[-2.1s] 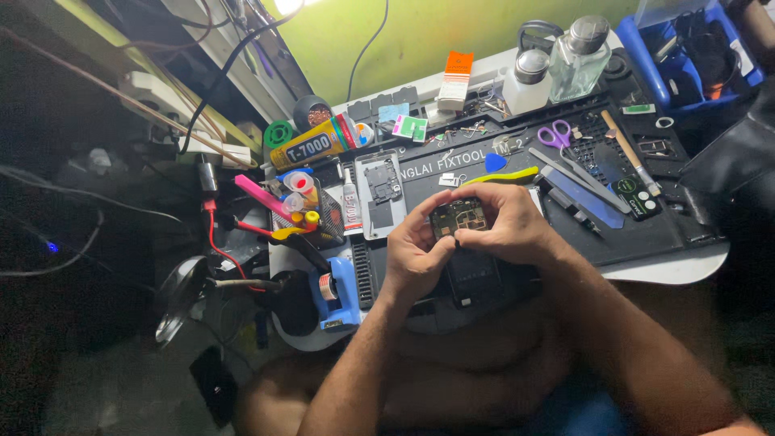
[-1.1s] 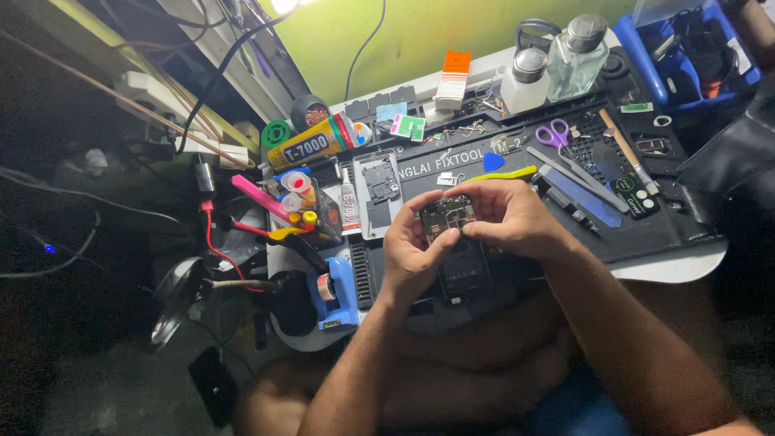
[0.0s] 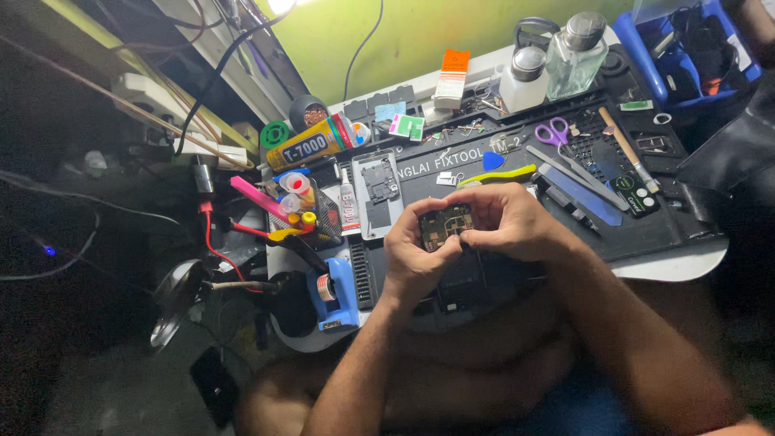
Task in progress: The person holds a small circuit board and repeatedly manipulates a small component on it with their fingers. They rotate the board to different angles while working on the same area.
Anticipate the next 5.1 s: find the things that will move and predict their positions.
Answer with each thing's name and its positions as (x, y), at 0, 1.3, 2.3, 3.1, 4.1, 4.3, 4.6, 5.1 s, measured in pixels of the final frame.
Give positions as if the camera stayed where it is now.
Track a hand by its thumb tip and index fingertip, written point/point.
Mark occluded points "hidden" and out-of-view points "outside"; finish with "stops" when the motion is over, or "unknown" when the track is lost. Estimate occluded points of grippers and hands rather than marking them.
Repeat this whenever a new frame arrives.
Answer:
left hand: (457, 239)/(442, 205) (451, 234)/(440, 195) (456, 238)/(442, 200) (437, 232)/(439, 196) (452, 240)/(444, 197) (456, 238)/(444, 196) (457, 237)/(444, 197) (448, 231)/(443, 191)

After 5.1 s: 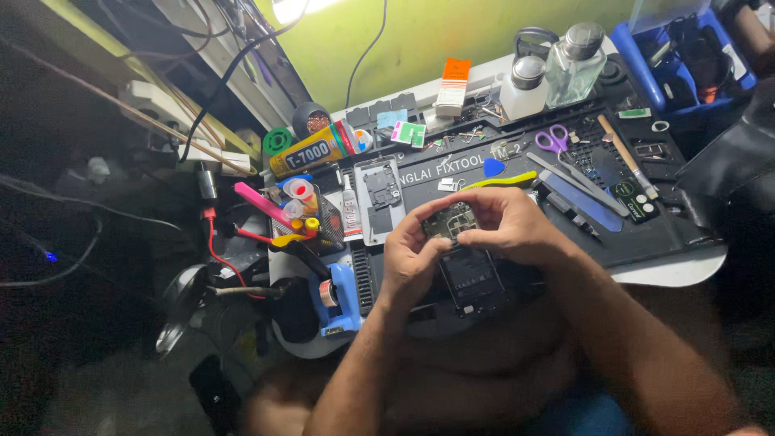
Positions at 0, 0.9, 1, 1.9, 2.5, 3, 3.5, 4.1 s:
left hand: (450, 239)/(445, 199) (435, 230)/(436, 195) (434, 230)/(435, 194) (432, 230)/(431, 191) (438, 219)/(431, 197) (438, 220)/(433, 204) stops
right hand: (461, 240)/(448, 202) (462, 232)/(454, 194) (462, 233)/(453, 194) (464, 230)/(460, 191) (466, 234)/(469, 196) (460, 241)/(457, 221) (475, 251)/(451, 215) (488, 255)/(452, 209)

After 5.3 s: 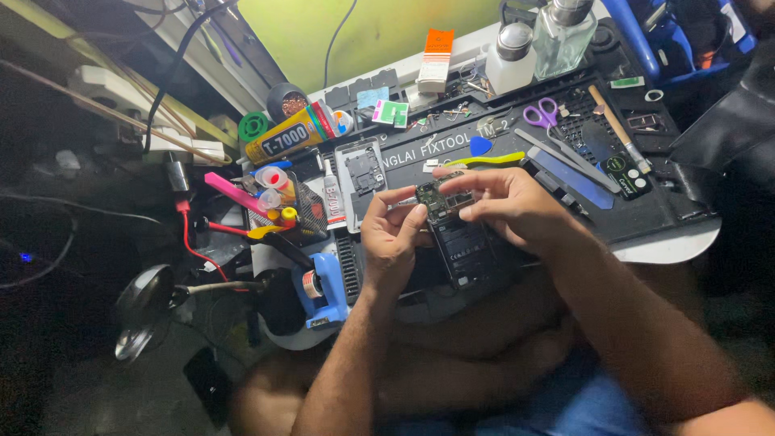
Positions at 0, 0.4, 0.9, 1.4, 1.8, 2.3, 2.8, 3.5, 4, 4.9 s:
right hand: (464, 219)/(441, 188) (445, 198)/(445, 170) (447, 196)/(444, 172) (449, 198)/(446, 175) (451, 199)/(448, 175) (451, 197)/(446, 174) (450, 196)/(447, 173) (450, 199)/(448, 175) stops

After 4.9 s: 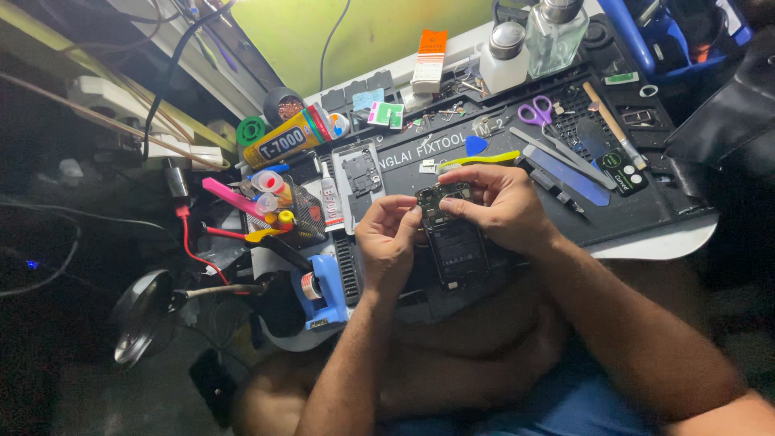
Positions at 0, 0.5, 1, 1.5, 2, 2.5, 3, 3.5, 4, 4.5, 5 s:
right hand: (444, 202)/(439, 177) (444, 202)/(440, 177) (446, 203)/(440, 178) (447, 205)/(442, 180) (447, 203)/(443, 177) (442, 205)/(440, 177) (436, 209)/(441, 182) (432, 211)/(439, 184) (438, 209)/(435, 183) (442, 214)/(435, 190) (436, 212)/(430, 190)

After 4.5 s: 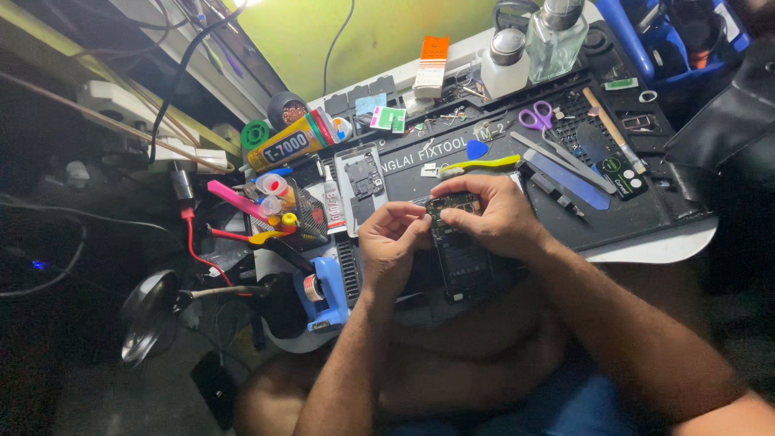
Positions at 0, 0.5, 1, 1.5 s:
left hand: (431, 214)/(425, 208) (434, 216)/(425, 210) (433, 216)/(428, 210) (423, 214)/(409, 192)
right hand: (443, 217)/(437, 193) (437, 215)/(432, 193) (434, 216)/(433, 194) (448, 210)/(443, 175)

